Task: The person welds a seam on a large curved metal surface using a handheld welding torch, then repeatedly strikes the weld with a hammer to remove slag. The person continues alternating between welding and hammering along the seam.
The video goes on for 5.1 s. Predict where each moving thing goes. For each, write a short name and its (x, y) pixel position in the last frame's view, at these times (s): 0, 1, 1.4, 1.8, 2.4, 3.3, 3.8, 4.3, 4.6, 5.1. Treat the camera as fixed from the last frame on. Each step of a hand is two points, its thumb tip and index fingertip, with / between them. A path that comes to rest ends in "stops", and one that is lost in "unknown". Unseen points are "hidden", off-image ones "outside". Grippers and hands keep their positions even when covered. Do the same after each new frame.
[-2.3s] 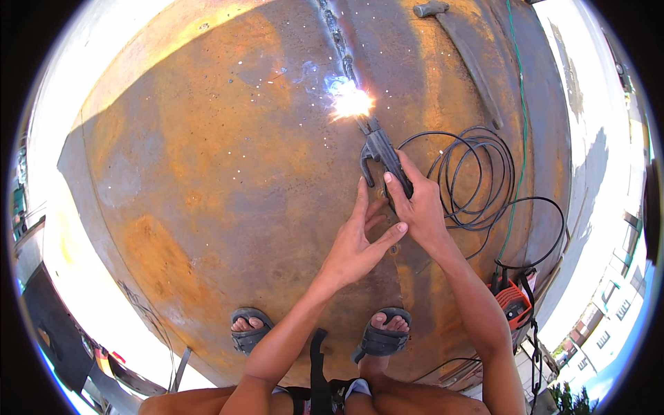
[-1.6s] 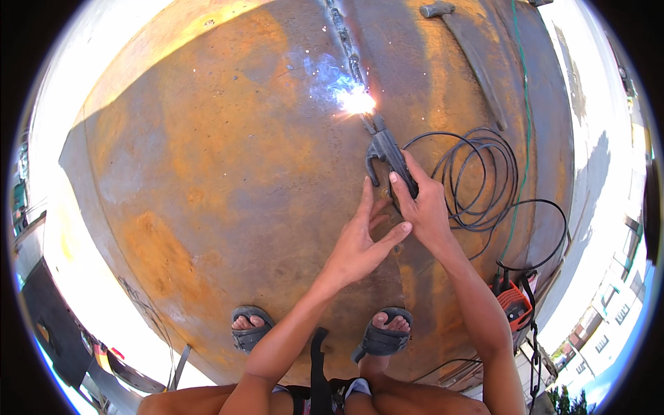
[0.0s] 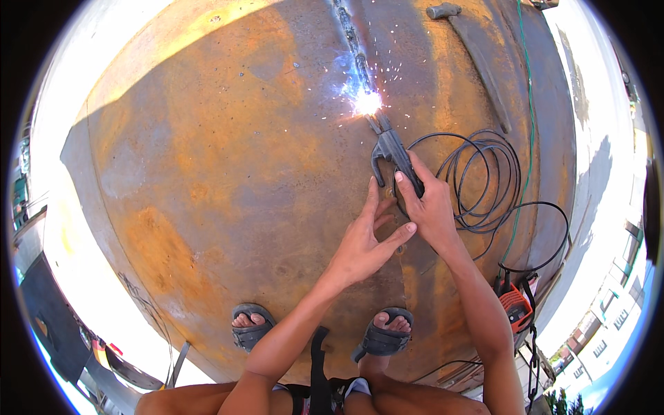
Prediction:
black electrode holder: (394, 151) (390, 172) (359, 201) (337, 225) (329, 261) (316, 263) (316, 265) (318, 263) (321, 262) (314, 261)
ball-peen hammer: (475, 56) (475, 56) (475, 56) (475, 56) (464, 55) (443, 114) (408, 127) (414, 125) (410, 137) (404, 129)
left hand: (412, 226)/(368, 182) (403, 222)/(367, 190) (381, 217)/(354, 205) (361, 240)/(327, 220) (347, 279)/(314, 249) (331, 279)/(302, 252) stops
right hand: (400, 174)/(405, 153) (397, 199)/(406, 165) (373, 249)/(386, 204) (470, 142)/(474, 113) (461, 78)/(464, 77) (429, 184)/(442, 149) (419, 187)/(431, 155) (424, 182)/(438, 153) (421, 196)/(435, 162) (423, 188)/(436, 155)

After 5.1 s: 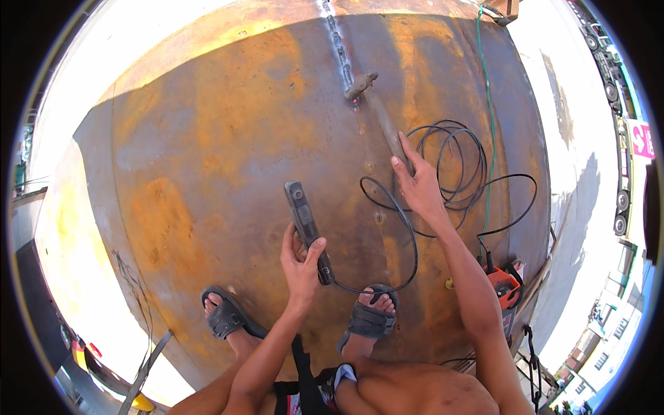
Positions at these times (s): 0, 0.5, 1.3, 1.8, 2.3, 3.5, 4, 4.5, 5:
black electrode holder: (306, 227) (310, 227) (310, 229) (311, 226) (310, 226) (313, 227) (315, 227) (327, 231) (302, 155)
ball-peen hammer: (383, 120) (378, 124) (402, 120) (397, 126) (385, 118) (386, 126) (391, 126) (408, 159) (378, 178)
left hand: (323, 237)/(298, 220) (326, 237)/(301, 220) (324, 237)/(298, 221) (325, 236)/(301, 219) (325, 236)/(300, 219) (327, 237)/(300, 220) (329, 237)/(304, 220) (336, 249)/(333, 211) (327, 173)/(303, 174)
right hand: (398, 160)/(409, 138) (394, 158)/(402, 143) (401, 164)/(412, 146) (401, 164)/(410, 147) (392, 155)/(402, 137) (396, 163)/(404, 146) (393, 163)/(401, 146) (410, 201)/(421, 179) (533, 265)/(536, 255)

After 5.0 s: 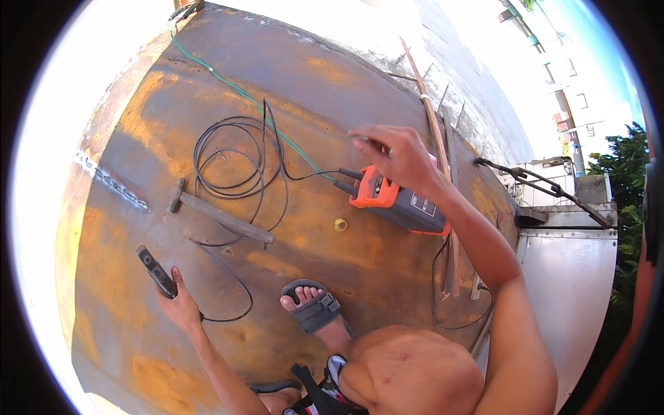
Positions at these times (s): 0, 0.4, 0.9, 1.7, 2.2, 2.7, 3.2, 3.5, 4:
black electrode holder: (158, 273) (176, 276) (187, 288) (157, 303) (155, 297) (175, 298) (194, 320) (197, 319) (202, 313)
long welding rod: hidden hidden hidden hidden hidden hidden (170, 219) (149, 220) (145, 221)
left hand: (176, 267)/(173, 279) (186, 279)/(172, 289) (189, 306)/(177, 301) (161, 313)/(149, 313) (170, 292)/(152, 291) (189, 284)/(171, 285) (213, 307)/(201, 307) (217, 308)/(207, 307) (224, 305)/(210, 303)
right hand: (361, 147)/(359, 135) (385, 135)/(384, 134) (403, 147)/(403, 139) (404, 134)/(403, 135) (397, 135)/(396, 136) (221, 46)/(213, 40) (169, 284)/(162, 283) (163, 301)/(154, 300) (167, 309)/(149, 312)

